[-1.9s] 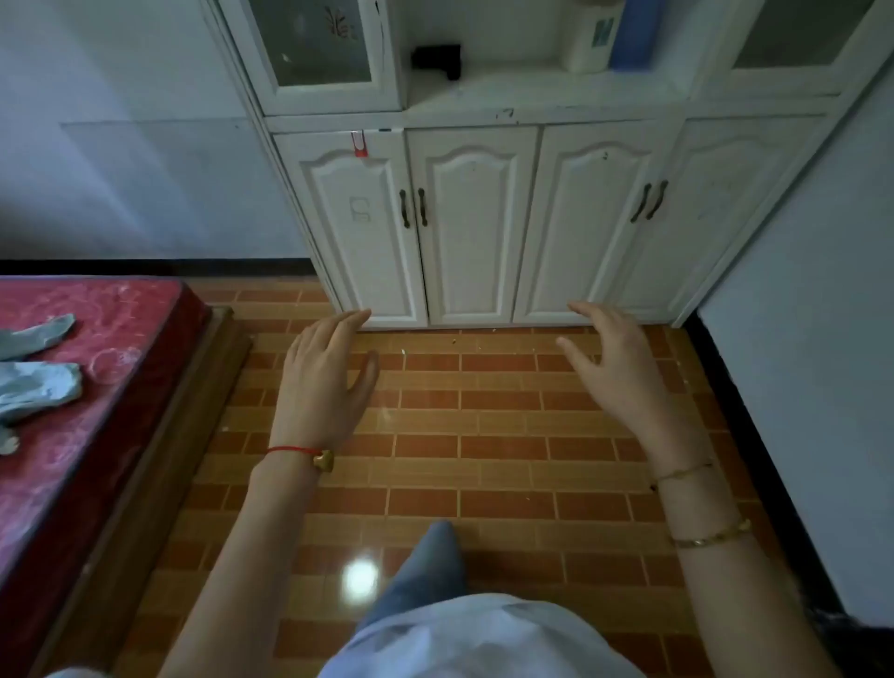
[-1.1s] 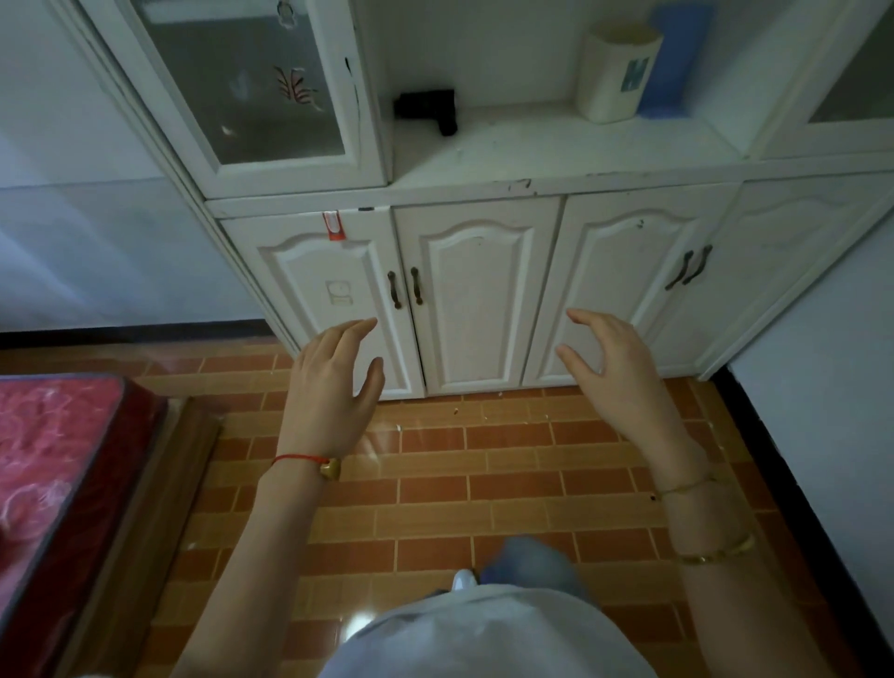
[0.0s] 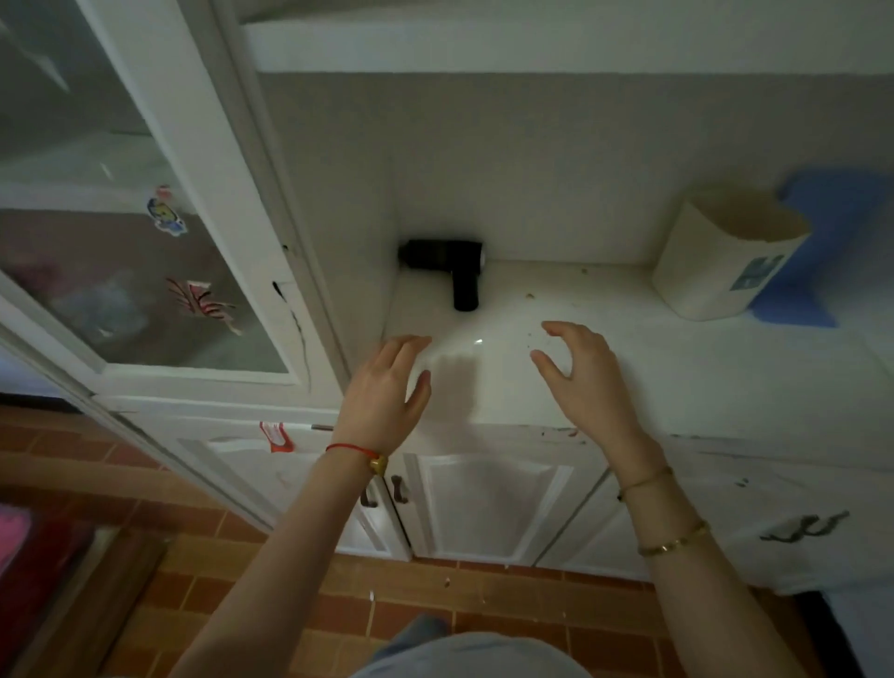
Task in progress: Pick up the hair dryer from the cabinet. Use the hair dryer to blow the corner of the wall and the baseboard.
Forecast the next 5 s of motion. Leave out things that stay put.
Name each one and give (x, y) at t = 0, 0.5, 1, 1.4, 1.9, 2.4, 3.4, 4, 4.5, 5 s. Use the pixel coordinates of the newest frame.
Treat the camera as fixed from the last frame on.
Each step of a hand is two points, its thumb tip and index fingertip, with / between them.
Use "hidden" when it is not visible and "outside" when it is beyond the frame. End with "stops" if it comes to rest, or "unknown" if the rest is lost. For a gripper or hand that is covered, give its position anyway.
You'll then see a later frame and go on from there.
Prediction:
black handheld hair dryer: (451, 257) (451, 257) (451, 252) (476, 243) (510, 297) (612, 367) outside outside outside outside
left hand: (423, 373)/(424, 342) (435, 354)/(428, 339) (427, 359)/(425, 342) (425, 360)/(422, 343) (435, 373)/(437, 365) (479, 398)/(486, 385) outside outside outside outside
right hand: (535, 352)/(543, 326) (462, 265)/(485, 286) (451, 266)/(463, 281) (471, 266)/(470, 269) (494, 327)/(494, 332) (604, 390)/(586, 403) outside outside outside outside

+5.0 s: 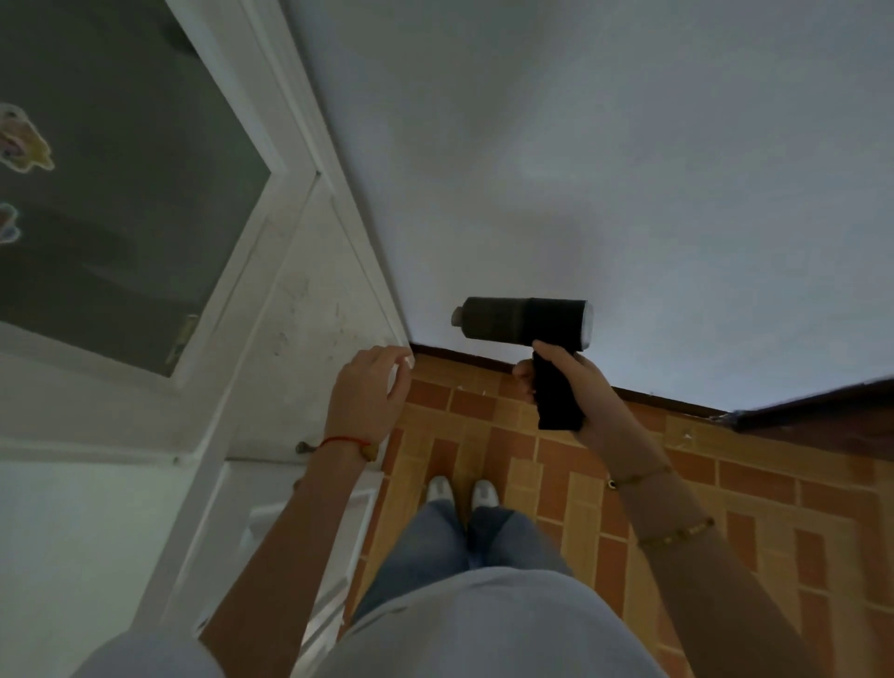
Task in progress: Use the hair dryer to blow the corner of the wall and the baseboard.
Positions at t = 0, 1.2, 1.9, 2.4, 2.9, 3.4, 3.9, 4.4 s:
black handheld hair dryer: (536, 322) (460, 376) (430, 368) (430, 365) (432, 367) (447, 368) (422, 377) (412, 390)
left hand: (401, 363)/(407, 354) (420, 409)/(419, 404) (420, 416)/(418, 404) (419, 417)/(417, 404) (419, 417)/(417, 404) (419, 417)/(418, 404) (409, 430)/(405, 419) (406, 432)/(404, 420)
right hand: (532, 348)/(523, 349) (456, 381)/(459, 386) (425, 372)/(430, 377) (423, 370)/(429, 363) (425, 372)/(432, 363) (440, 372)/(447, 368) (418, 383)/(426, 389) (409, 398)/(416, 400)

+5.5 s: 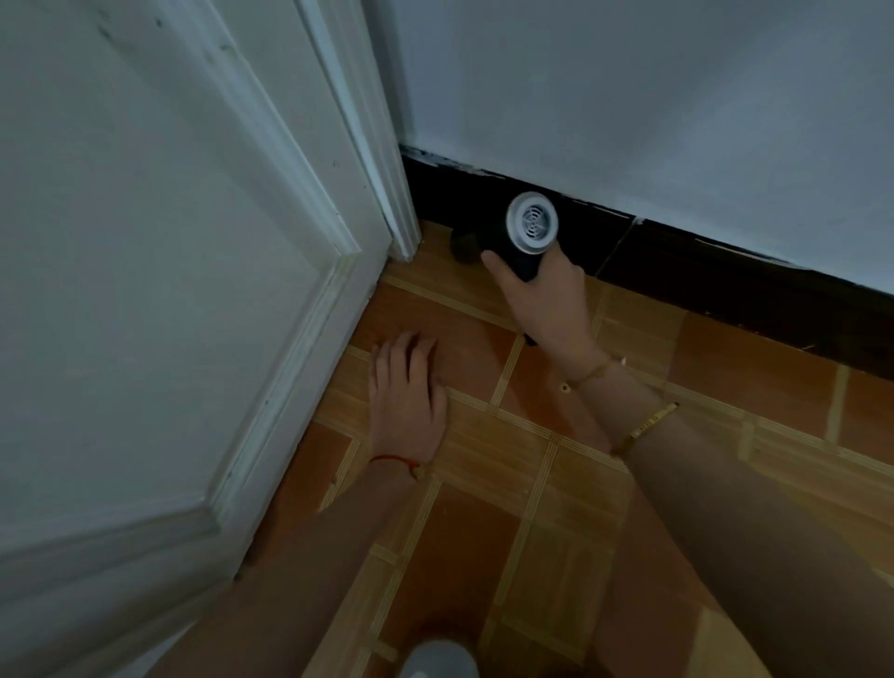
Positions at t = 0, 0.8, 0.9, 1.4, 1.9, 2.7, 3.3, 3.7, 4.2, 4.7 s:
black handheld hair dryer: (507, 240) (639, 285) (651, 291) (638, 312) (603, 300) (609, 270) (522, 242) (675, 296) (713, 328) (704, 366)
left hand: (431, 374)/(428, 341) (432, 377)/(428, 344) (443, 381)/(440, 346) (481, 386)/(472, 349) (483, 387)/(474, 350) (484, 386)/(477, 348) (478, 386)/(471, 349) (479, 386)/(471, 350) (525, 404)/(530, 368) (528, 406)/(532, 369)
right hand: (483, 251)/(520, 227) (614, 300)/(646, 282) (626, 305)/(656, 294) (616, 331)/(633, 345) (583, 317)/(605, 307) (585, 280)/(603, 280) (499, 254)/(535, 225) (648, 312)/(678, 299) (688, 342)/(711, 336) (688, 384)/(712, 380)

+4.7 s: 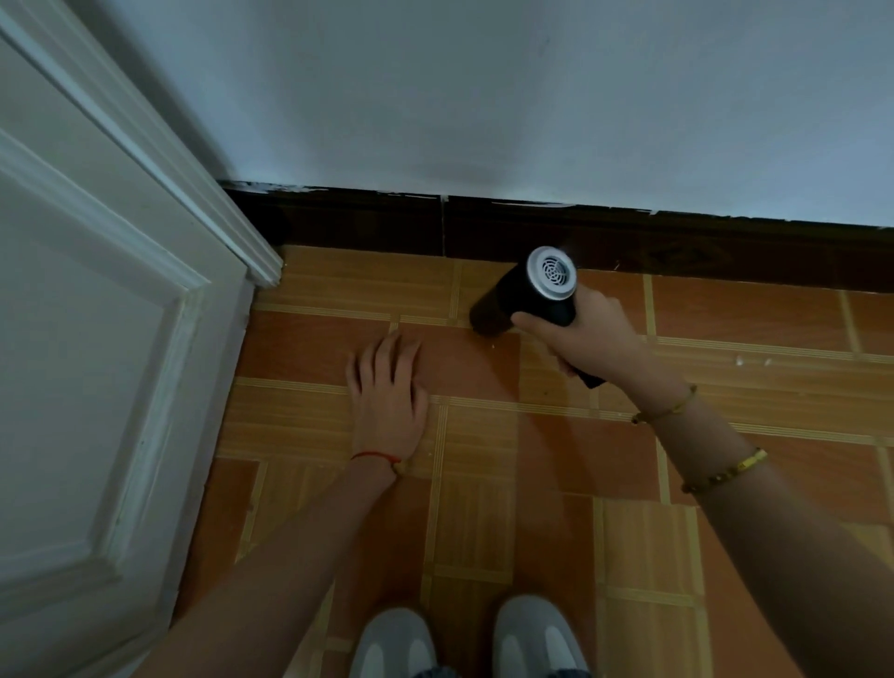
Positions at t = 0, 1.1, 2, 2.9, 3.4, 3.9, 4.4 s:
black handheld hair dryer: (525, 296) (492, 380) (553, 273) (589, 269) (584, 268) (628, 280) (647, 285)
left hand: (415, 379)/(412, 346) (392, 380)/(402, 344) (445, 361)/(438, 328) (445, 361)/(438, 328) (444, 361)/(439, 329) (447, 362)/(440, 329) (499, 370)/(497, 337)
right hand: (516, 314)/(537, 306) (484, 401)/(500, 383) (533, 284)/(567, 264) (569, 281)/(599, 271) (563, 279)/(592, 271) (610, 291)/(637, 284) (630, 295)/(659, 285)

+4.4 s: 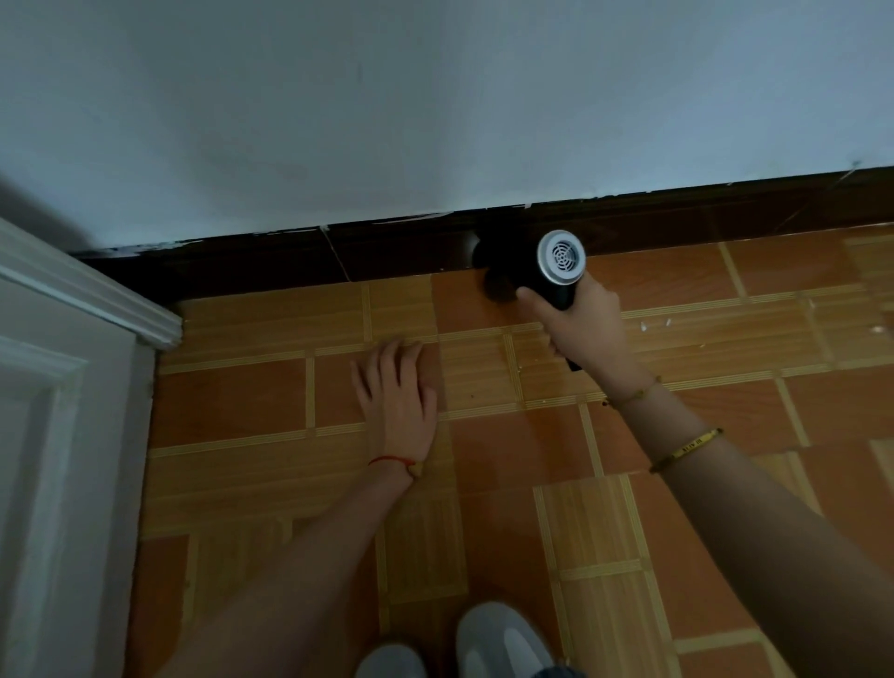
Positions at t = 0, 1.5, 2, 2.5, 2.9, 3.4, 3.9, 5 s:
black handheld hair dryer: (536, 274) (525, 357) (585, 370) (606, 337) (606, 288) (622, 268) (600, 269) (607, 266)
left hand: (421, 383)/(415, 350) (427, 385)/(416, 354) (465, 386)/(463, 355) (474, 391)/(466, 361) (474, 387)/(461, 357) (507, 380)/(491, 350) (505, 372)/(486, 339) (504, 371)/(486, 339)
right hand: (520, 288)/(550, 271) (518, 379)/(534, 366) (581, 391)/(592, 361) (600, 357)/(618, 330) (596, 305)/(615, 275) (611, 282)/(624, 255) (592, 285)/(612, 251) (599, 282)/(617, 257)

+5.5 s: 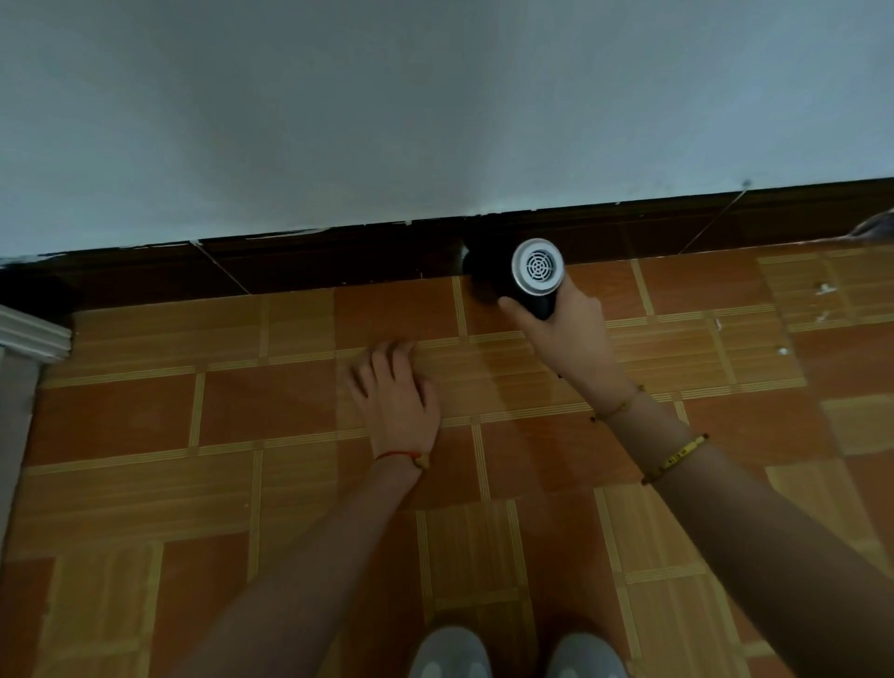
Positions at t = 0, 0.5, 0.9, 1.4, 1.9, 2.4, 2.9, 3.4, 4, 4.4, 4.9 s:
black handheld hair dryer: (517, 281) (561, 267) (587, 275) (598, 272) (611, 268) (618, 276) (617, 297) (630, 293) (666, 263) (672, 313) (659, 269)
left hand: (419, 378)/(408, 348) (467, 372)/(456, 339) (469, 373)/(458, 344) (467, 371)/(454, 340) (497, 373)/(473, 343) (512, 385)/(489, 353) (509, 386)/(487, 353) (508, 387)/(488, 355) (508, 387)/(487, 357) (509, 388)/(486, 356) (559, 362)/(540, 335)
right hand: (503, 298)/(535, 265) (541, 281)/(572, 259) (574, 289)/(605, 262) (589, 291)/(617, 255) (608, 283)/(624, 245) (616, 293)/(622, 256) (620, 319)/(616, 275) (630, 310)/(633, 287) (657, 281)/(666, 258) (670, 337)/(692, 332) (655, 287)/(660, 264)

